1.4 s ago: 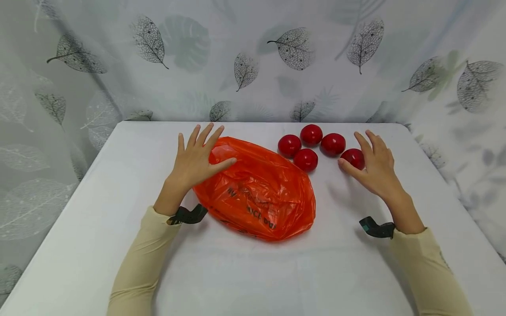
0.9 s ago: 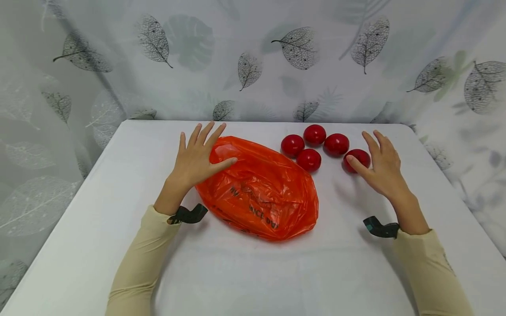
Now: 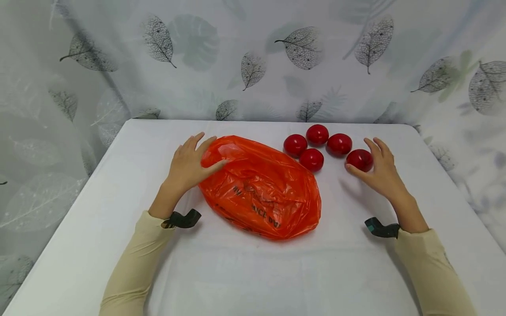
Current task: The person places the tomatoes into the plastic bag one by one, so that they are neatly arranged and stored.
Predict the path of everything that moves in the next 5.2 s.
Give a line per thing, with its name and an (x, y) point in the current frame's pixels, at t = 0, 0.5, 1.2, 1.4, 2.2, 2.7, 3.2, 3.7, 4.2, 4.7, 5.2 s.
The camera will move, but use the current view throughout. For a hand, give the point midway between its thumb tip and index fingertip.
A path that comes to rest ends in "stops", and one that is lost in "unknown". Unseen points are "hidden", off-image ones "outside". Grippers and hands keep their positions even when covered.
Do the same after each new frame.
red tomato: (360, 162) (360, 162) (359, 162) (359, 162) (357, 159) (353, 158) (346, 158) (336, 159) (322, 161) (297, 168) (286, 176)
left hand: (222, 150) (216, 158) stops
right hand: (360, 153) (363, 158) (362, 158) (362, 158) (360, 154) (356, 153) (350, 153) (340, 154) (325, 160) (301, 166) (289, 175)

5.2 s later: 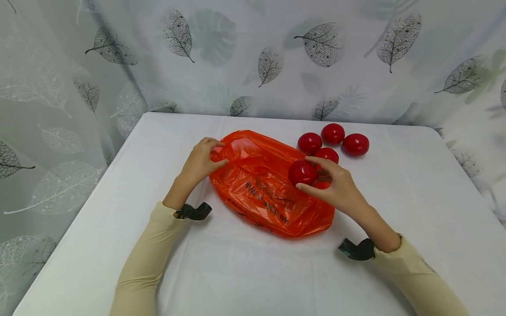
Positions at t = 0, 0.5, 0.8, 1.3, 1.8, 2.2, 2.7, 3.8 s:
red tomato: (302, 175) (297, 184) (295, 187) stops
right hand: (305, 173) (297, 184) (295, 187) (295, 188) (298, 183) (307, 173) (319, 163) (329, 157)

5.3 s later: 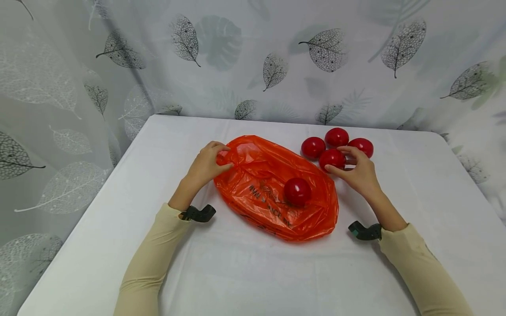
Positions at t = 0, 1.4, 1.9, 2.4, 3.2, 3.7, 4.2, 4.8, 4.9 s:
red tomato: (332, 162) (321, 161) (310, 169) (299, 183) (293, 205) (293, 215) (291, 218) (292, 223) (291, 223)
right hand: (336, 158) (326, 159) (317, 166) (306, 180) (299, 206) (295, 217) (294, 219) (293, 224) (292, 224)

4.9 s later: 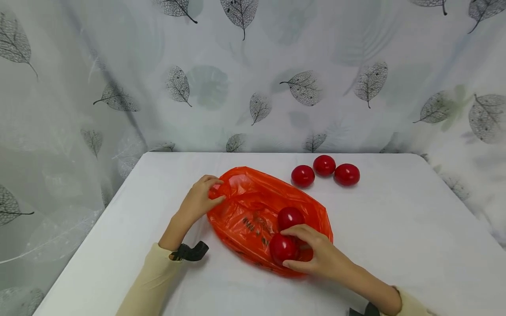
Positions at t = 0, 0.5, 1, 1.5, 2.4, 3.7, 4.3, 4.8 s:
right hand: (283, 249) (283, 252) (295, 238) (306, 222) (328, 199) (344, 173) (349, 170) (349, 171)

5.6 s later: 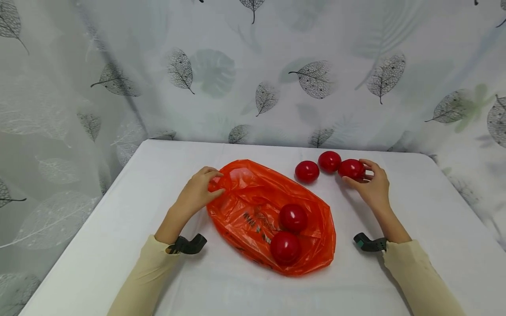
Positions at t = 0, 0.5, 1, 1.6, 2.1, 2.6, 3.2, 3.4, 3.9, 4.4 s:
red tomato: (351, 171) (347, 170) (335, 174) (325, 176) (314, 180) (299, 190) (258, 191) stops
right hand: (357, 168) (353, 167) (341, 171) (331, 175) (321, 181) (305, 191) (299, 192) (299, 193) (299, 194) (306, 188)

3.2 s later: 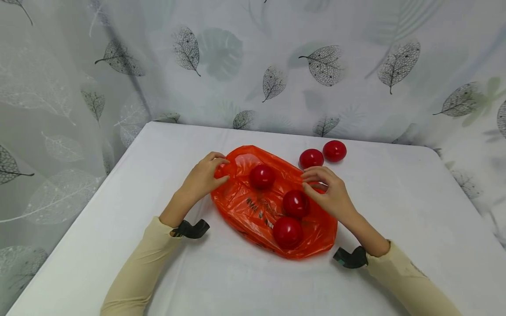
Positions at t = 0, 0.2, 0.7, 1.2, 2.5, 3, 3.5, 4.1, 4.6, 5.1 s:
red tomato: (311, 160) (311, 160) (311, 160) (311, 160) (311, 160) (311, 160) (311, 162) (313, 163) (319, 167) (320, 165)
right hand: (305, 181) (304, 182) (305, 182) (311, 177) (318, 164) (317, 160) (317, 161) (319, 161) (326, 165) (327, 164)

